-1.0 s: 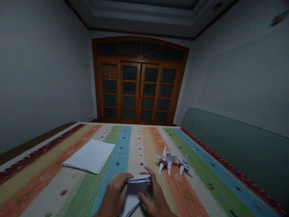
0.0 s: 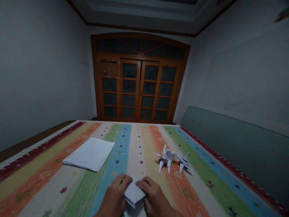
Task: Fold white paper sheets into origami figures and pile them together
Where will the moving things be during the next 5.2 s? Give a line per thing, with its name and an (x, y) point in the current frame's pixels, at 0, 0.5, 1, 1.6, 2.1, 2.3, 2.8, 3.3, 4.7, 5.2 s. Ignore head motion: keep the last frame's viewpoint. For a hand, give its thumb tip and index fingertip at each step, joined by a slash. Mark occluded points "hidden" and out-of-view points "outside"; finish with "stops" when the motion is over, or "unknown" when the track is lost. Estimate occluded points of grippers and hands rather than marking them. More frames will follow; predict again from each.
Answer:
white folded origami paper: (134, 195) (135, 198) (134, 197) (135, 198) (136, 197) (136, 196) (137, 194) (136, 196) (137, 200) (137, 201)
left hand: (119, 196)/(134, 183) (123, 212)/(139, 186) (127, 206)/(135, 191) (125, 189)/(133, 181) (128, 187)/(136, 175) (132, 186)/(135, 173) (129, 187)/(134, 173) (130, 187)/(133, 180) (129, 196)/(135, 189) (128, 193)/(134, 192)
right hand: (147, 201)/(134, 188) (149, 199)/(136, 193) (144, 203)/(139, 201) (144, 185)/(140, 185) (146, 186)/(140, 174) (143, 187)/(139, 173) (145, 183)/(143, 167) (142, 188)/(138, 179) (147, 195)/(137, 182) (145, 195)/(135, 188)

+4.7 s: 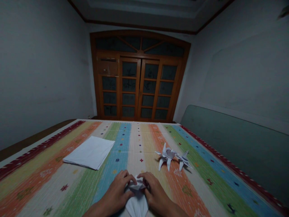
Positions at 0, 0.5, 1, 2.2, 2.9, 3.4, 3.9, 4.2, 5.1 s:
white folded origami paper: (137, 198) (137, 198) (138, 197) (136, 190) (135, 189) (132, 187) (136, 189) (136, 195) (136, 192)
left hand: (129, 194)/(135, 186) (128, 190)/(134, 189) (126, 206)/(135, 202) (130, 188)/(137, 180) (130, 182)/(132, 177) (129, 176)/(131, 168) (133, 190)/(135, 176) (130, 188)/(137, 182) (133, 177)/(135, 168)
right hand: (147, 192)/(137, 180) (144, 192)/(135, 186) (150, 199)/(140, 200) outside (146, 183)/(146, 188) (143, 185)/(143, 167) (146, 193)/(137, 184) (147, 192)/(139, 181) (142, 187)/(141, 168)

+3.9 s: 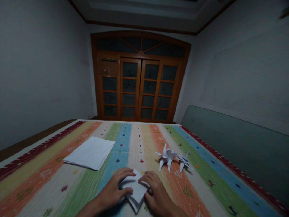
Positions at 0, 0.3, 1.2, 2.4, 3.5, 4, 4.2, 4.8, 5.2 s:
white folded origami paper: (136, 190) (136, 196) (137, 193) (137, 193) (138, 195) stops
left hand: (133, 191)/(136, 177) (130, 189)/(137, 183) (133, 178)/(135, 169) (132, 183)/(134, 178) (129, 191)/(134, 191) (125, 195)/(132, 195) (123, 199)/(129, 195) (127, 199)/(128, 197) (129, 192)/(134, 194)
right hand: (147, 194)/(138, 185) (148, 193)/(139, 182) (143, 188)/(141, 169) (141, 187)/(139, 175) (144, 191)/(139, 193) (146, 192)/(137, 193) (144, 197)/(136, 198) (147, 210)/(131, 204) (143, 198)/(136, 192)

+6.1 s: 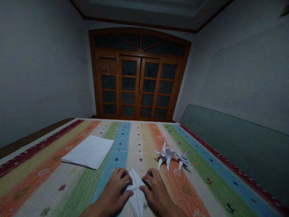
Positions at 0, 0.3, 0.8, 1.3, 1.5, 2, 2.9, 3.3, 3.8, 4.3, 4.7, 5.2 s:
white folded origami paper: (136, 191) (136, 191) (129, 166) (136, 175) (137, 174) (135, 176) (134, 175) (136, 176) (133, 171) (133, 171) (132, 173) (132, 174)
left hand: (130, 192)/(132, 186) (130, 189)/(132, 174) (125, 168)/(127, 169) (131, 175)/(135, 175) (130, 175)/(130, 174) (128, 175)/(131, 169) (128, 176)/(131, 170) (129, 184)/(131, 176) (131, 182)/(133, 175) (131, 176)/(132, 180) (127, 176)/(130, 176) (124, 181)/(128, 182)
right hand: (143, 187)/(141, 183) (143, 188)/(142, 183) (144, 171)/(145, 168) (143, 178)/(141, 167) (145, 178)/(141, 164) (144, 176)/(138, 164) (141, 172)/(137, 170) (142, 169)/(137, 170) (136, 182)/(133, 177) (136, 178)/(134, 179) (138, 176)/(135, 177) (139, 178)/(135, 178)

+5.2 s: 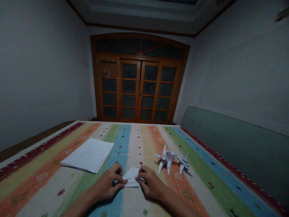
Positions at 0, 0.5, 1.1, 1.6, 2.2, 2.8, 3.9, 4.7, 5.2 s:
left hand: (124, 185)/(127, 186) (124, 183)/(127, 187) (127, 177)/(129, 177) (127, 177)/(130, 173) (126, 177)/(128, 179) (121, 182)/(127, 184) (124, 184)/(128, 187) (123, 181)/(129, 183) (127, 176)/(129, 179)
right hand: (139, 182)/(135, 183) (140, 189)/(135, 183) (136, 183)/(135, 184) (138, 180)/(131, 165) (140, 174)/(135, 178) (138, 185)/(135, 182) (138, 185)/(134, 186) (140, 191)/(132, 183) (136, 178)/(133, 178)

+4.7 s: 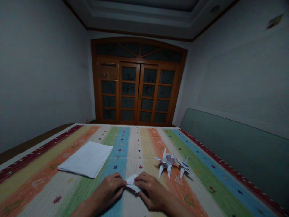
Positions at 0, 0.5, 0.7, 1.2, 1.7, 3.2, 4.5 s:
white folded origami paper: (132, 183) (132, 187) (132, 186) (133, 188) (133, 191) (133, 190) (134, 187)
left hand: (122, 186)/(129, 188) (126, 181)/(128, 184) (125, 182)/(128, 179) (127, 185)/(128, 185) (123, 190)/(127, 192) (126, 184)/(129, 187) unknown
right hand: (140, 196)/(131, 188) (135, 183)/(133, 183) (137, 184)/(134, 175) (139, 185)/(135, 180) (140, 186)/(134, 185) (139, 185)/(133, 180) (141, 200)/(133, 186)

